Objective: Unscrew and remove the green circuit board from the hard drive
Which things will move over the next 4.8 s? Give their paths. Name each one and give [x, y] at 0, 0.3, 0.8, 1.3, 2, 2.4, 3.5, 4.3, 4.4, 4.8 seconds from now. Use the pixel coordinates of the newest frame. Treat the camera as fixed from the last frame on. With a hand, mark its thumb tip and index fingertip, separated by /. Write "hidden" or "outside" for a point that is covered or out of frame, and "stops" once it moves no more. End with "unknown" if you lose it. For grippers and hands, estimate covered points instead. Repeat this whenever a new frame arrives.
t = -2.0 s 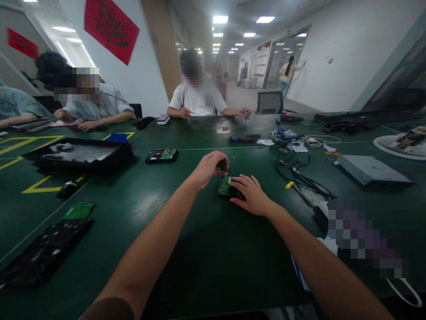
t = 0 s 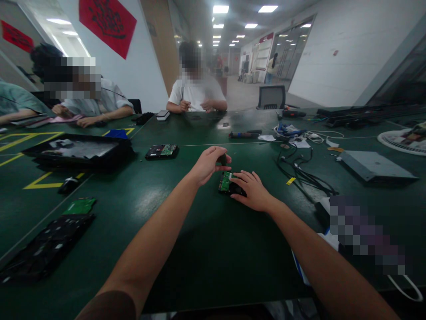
left hand: [227, 149]/[227, 152] [225, 149]/[229, 154] [224, 150]/[227, 154] [225, 149]/[228, 153] [225, 149]/[226, 151] [225, 149]/[226, 151] [223, 151]/[228, 144] [227, 155]/[228, 145] stops

